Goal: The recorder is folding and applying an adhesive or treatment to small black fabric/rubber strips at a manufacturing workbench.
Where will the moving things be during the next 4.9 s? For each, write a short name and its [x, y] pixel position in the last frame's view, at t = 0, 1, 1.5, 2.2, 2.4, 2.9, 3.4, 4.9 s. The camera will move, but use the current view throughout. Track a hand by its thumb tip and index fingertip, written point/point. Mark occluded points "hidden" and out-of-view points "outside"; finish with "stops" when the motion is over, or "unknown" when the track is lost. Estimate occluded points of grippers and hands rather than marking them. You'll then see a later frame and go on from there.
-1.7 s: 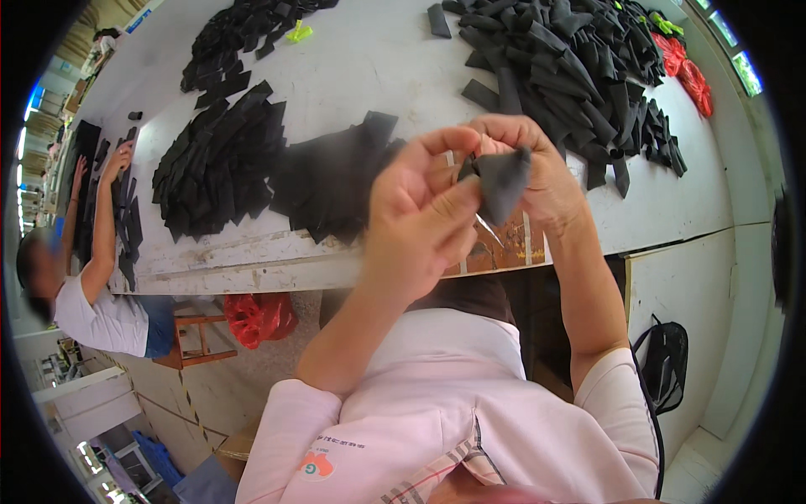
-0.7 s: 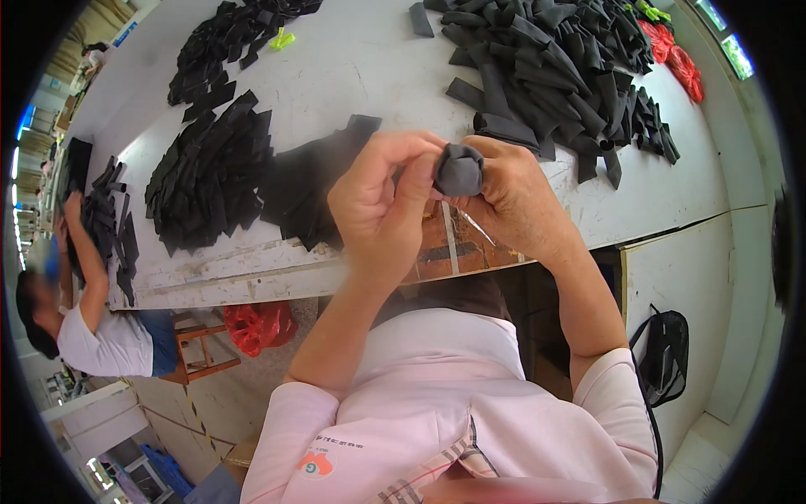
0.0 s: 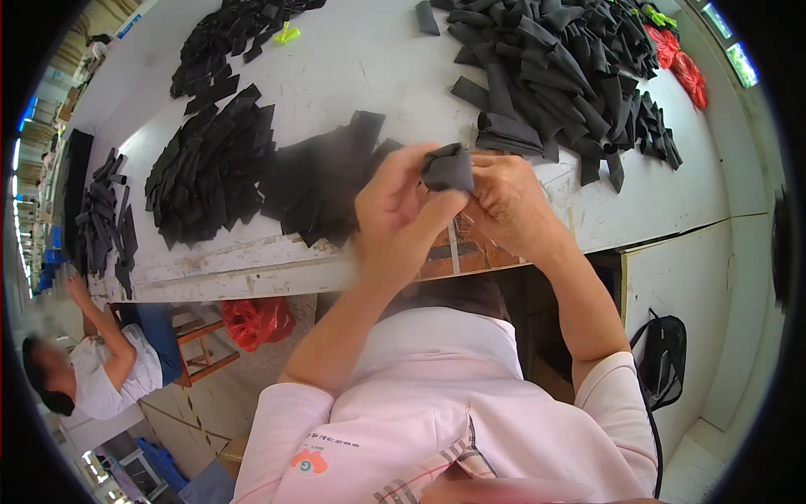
black fabric sleeve: [447, 169] [464, 171] [454, 166] [433, 159] hidden hidden hidden hidden
black fabric sleeve: hidden hidden hidden hidden hidden [358, 138] [389, 251] [382, 254]
left hand: [437, 174]/[439, 157] [462, 169]/[471, 156] [439, 151]/[450, 143] [400, 133]/[400, 134] [381, 134]/[367, 127] [361, 143]/[353, 141] [400, 234]/[399, 226] [369, 268]/[370, 264]
right hand: [450, 200]/[450, 190] [439, 209]/[441, 200] [438, 198]/[449, 196] [435, 201]/[455, 209] [554, 21]/[504, 55] [436, 242]/[439, 244] [389, 272]/[376, 253] [391, 273]/[391, 257]

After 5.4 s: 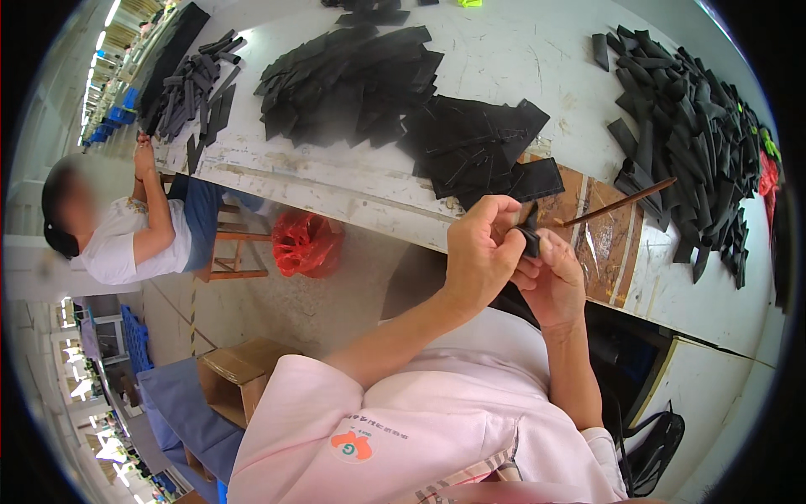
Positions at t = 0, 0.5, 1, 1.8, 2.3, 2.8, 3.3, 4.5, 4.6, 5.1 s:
black fabric sleeve: [528, 234] [564, 266] [672, 195] [621, 198] [613, 180] [632, 196] [607, 180] hidden hidden hidden
black fabric sleeve: [531, 180] [531, 180] [531, 180] [531, 180] [531, 180] [531, 180] [531, 180] [531, 180] [539, 178] [574, 208]
left hand: [516, 233]/[517, 213] [553, 282]/[568, 242] [658, 151]/[690, 150] [629, 194]/[638, 168] [630, 187]/[634, 177] [647, 185]/[652, 175] [600, 149]/[610, 149] [547, 166]/[541, 145] [529, 166]/[527, 153] [584, 204]/[579, 198]
right hand: [542, 242]/[539, 250] [590, 249]/[580, 259] [681, 160]/[664, 192] [614, 184]/[600, 202] [595, 211]/[601, 206] [601, 216]/[605, 215] [591, 216]/[604, 220] [729, 117]/[693, 116] [697, 139]/[667, 148] [557, 237]/[547, 197]

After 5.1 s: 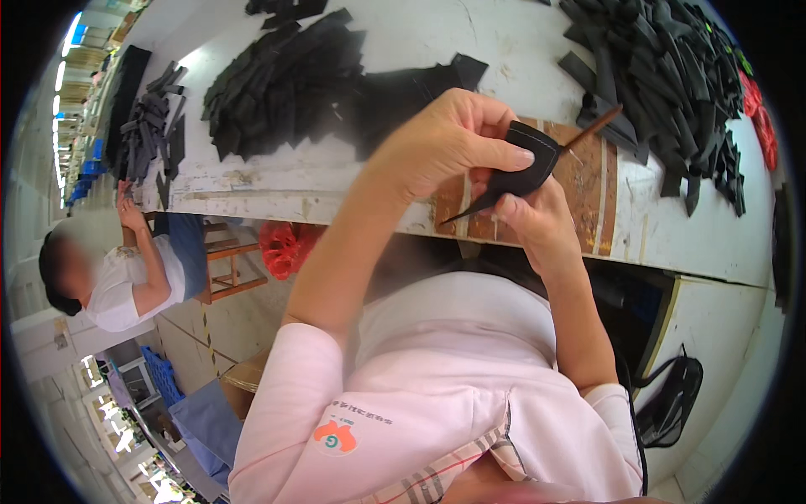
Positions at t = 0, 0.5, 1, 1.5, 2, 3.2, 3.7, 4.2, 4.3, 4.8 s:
black fabric sleeve: [519, 164] [520, 167] [509, 164] [512, 169] [511, 161] [471, 178] [509, 203] [553, 199] [568, 186] [578, 100]
left hand: [529, 157]/[524, 151] [458, 159]/[464, 146] [470, 203]/[473, 195] [463, 194]/[468, 188] [468, 201]/[467, 187] [462, 211]/[465, 188] [488, 225]/[497, 185] [550, 184]/[551, 171] [561, 161]/[561, 152] [549, 74]/[574, 60]
right hand: [501, 202]/[493, 156] [520, 152]/[502, 159] [513, 150]/[492, 162] [501, 177]/[482, 183] [497, 169]/[478, 179] [485, 204]/[492, 203] [519, 199]/[518, 216] [566, 190]/[574, 195] [588, 171]/[595, 177] [600, 91]/[590, 119]

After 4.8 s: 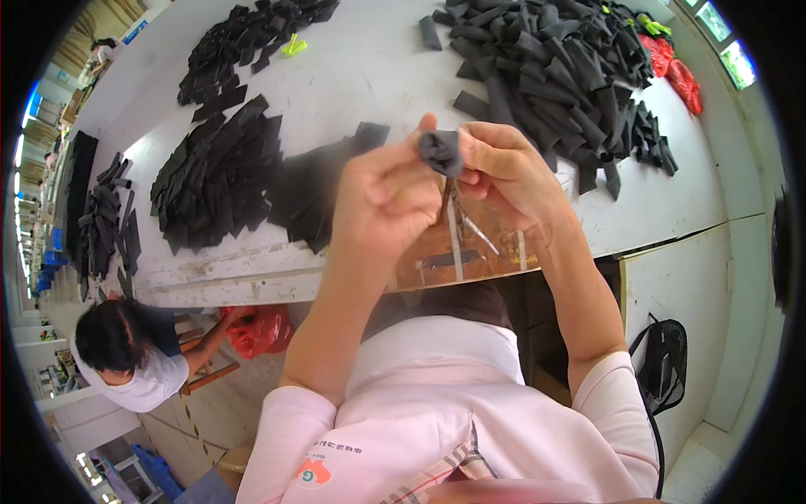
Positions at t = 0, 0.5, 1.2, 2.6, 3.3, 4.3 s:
black fabric sleeve: [441, 152] [421, 157] [454, 192] [472, 178] [446, 177] hidden
left hand: [413, 139]/[431, 118] [395, 157]/[417, 131] [431, 198]/[434, 175] [485, 197]/[482, 185] [429, 160]/[445, 151] [340, 150]/[330, 149]
right hand: [457, 138]/[455, 165] [449, 136]/[451, 171] [450, 181]/[434, 189] [446, 217]/[455, 218] [436, 206]/[452, 201] [515, 185]/[488, 217]

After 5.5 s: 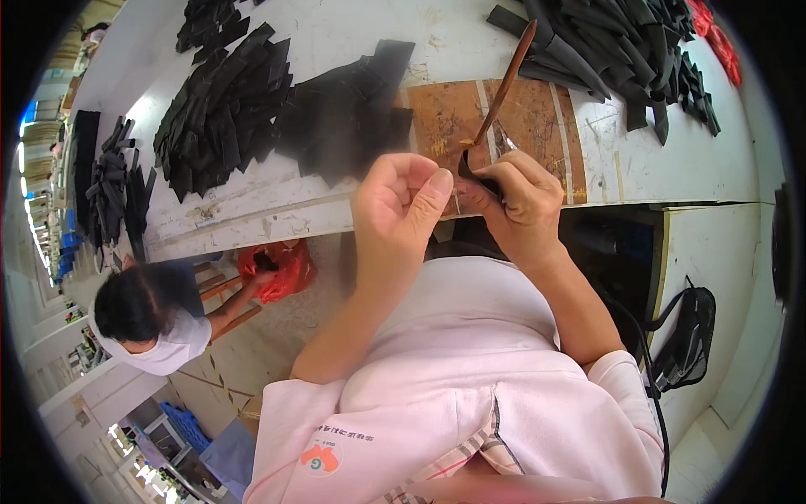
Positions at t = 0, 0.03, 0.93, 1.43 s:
left hand: [437, 171]/[435, 168] [438, 173]/[436, 169] [444, 190]/[449, 186] [440, 181]/[443, 179]
right hand: [466, 186]/[486, 183] [468, 186]/[487, 182] [488, 192]/[498, 190] [480, 199]/[487, 188]

